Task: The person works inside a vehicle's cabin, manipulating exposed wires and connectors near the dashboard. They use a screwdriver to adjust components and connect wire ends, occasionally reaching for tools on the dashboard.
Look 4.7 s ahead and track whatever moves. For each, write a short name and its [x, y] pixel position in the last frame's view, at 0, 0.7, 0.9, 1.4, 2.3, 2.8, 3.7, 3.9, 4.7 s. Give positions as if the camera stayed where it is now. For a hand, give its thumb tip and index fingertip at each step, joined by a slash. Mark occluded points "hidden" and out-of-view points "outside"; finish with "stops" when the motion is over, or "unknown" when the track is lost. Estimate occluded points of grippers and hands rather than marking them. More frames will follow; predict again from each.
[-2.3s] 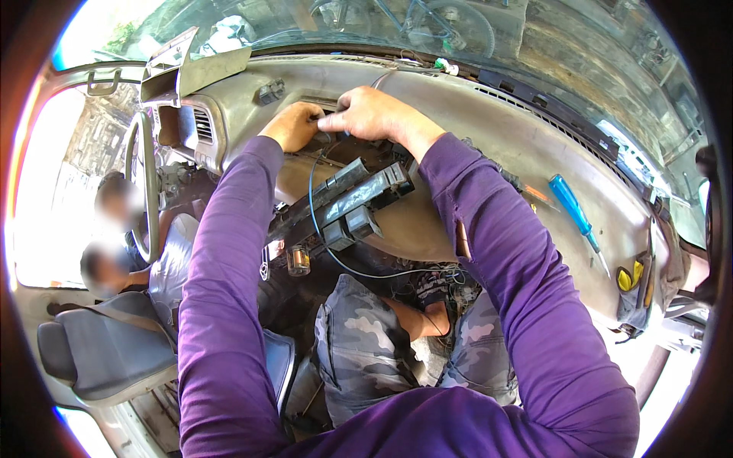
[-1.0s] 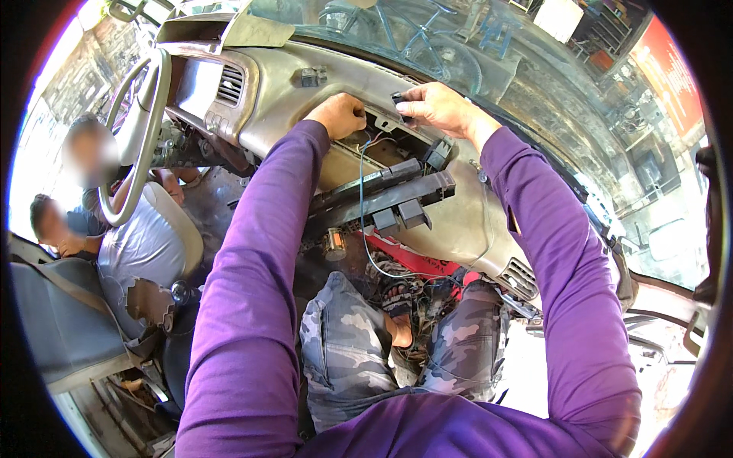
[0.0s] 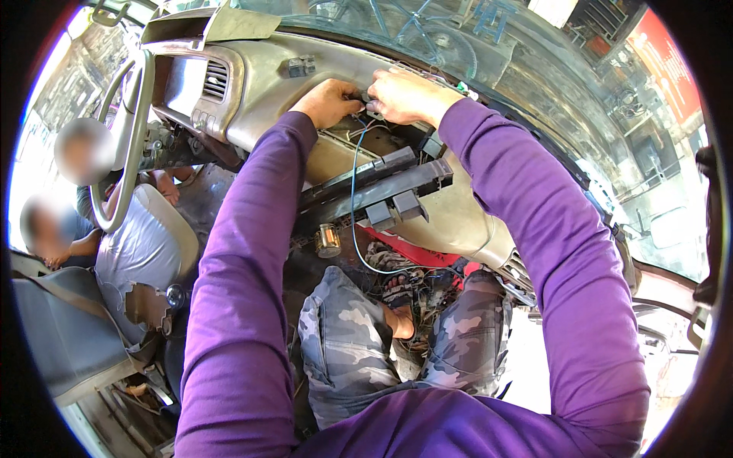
black electrical tape roll: [368, 98] [383, 96] [391, 95] [418, 92] hidden hidden [495, 173] [531, 200] hidden
thin blue wire: [353, 195] [353, 195] [353, 195] [353, 195] [433, 82] hidden hidden hidden hidden
left hand: [356, 109]/[357, 103] [353, 118]/[351, 106] [351, 121]/[352, 106] [355, 120]/[352, 111] [330, 112]/[326, 103] [318, 97]/[317, 88] [346, 100]/[350, 92] stops
right hand: [370, 108]/[377, 102] [379, 96]/[385, 88] [377, 103]/[384, 94] [446, 95]/[417, 110] [509, 115]/[497, 119] [495, 165]/[485, 169] [487, 190]/[483, 196] [524, 215]/[524, 209] [458, 350]/[462, 341]

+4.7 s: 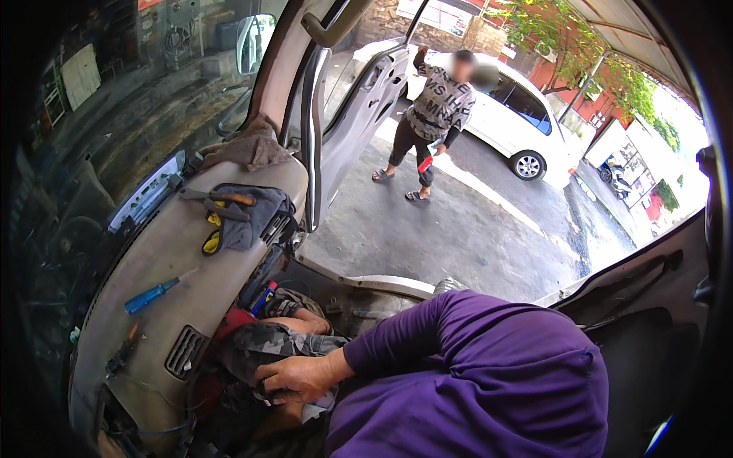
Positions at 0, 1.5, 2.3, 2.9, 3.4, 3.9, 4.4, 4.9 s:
black electrical tape roll: hidden [271, 393] [87, 401] [91, 413] [97, 421] [99, 425] [117, 428] [118, 435]
left hand: [107, 421]/[100, 411] [114, 438]/[108, 433] [110, 425]/[113, 430] [115, 432]/[108, 428] [111, 436]/[102, 429] [111, 435]/[116, 438] [108, 431]/[113, 433] [106, 430]/[110, 430]
right hand: [279, 403]/[271, 396] [287, 394]/[275, 389] [91, 401]/[85, 390] [98, 410]/[93, 409] [101, 414]/[98, 416] [103, 420]/[101, 418] [120, 428]/[114, 423] [115, 422]/[115, 426]

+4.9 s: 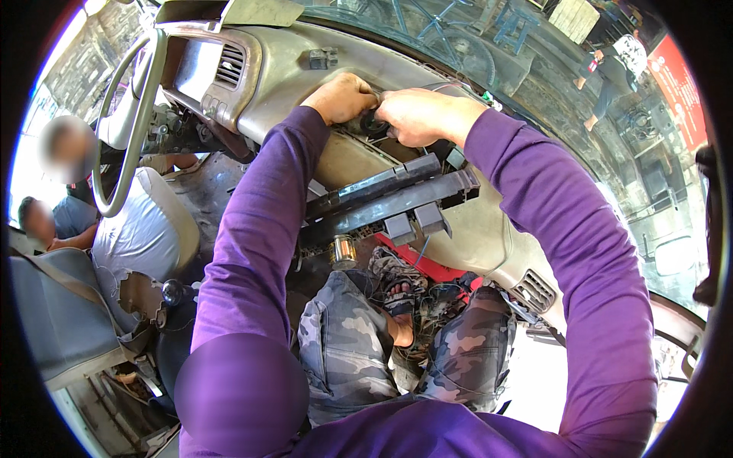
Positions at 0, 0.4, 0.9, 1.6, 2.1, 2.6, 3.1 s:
black electrical tape roll: [373, 123] [372, 120] [371, 118] [369, 115] [367, 117] [378, 103] [379, 96]
right hand: [400, 130]/[385, 123] [386, 135]/[386, 108] [382, 132]/[379, 110] [377, 134]/[369, 115] [375, 130]/[386, 114] [384, 113]/[380, 109] [382, 107]/[370, 96]

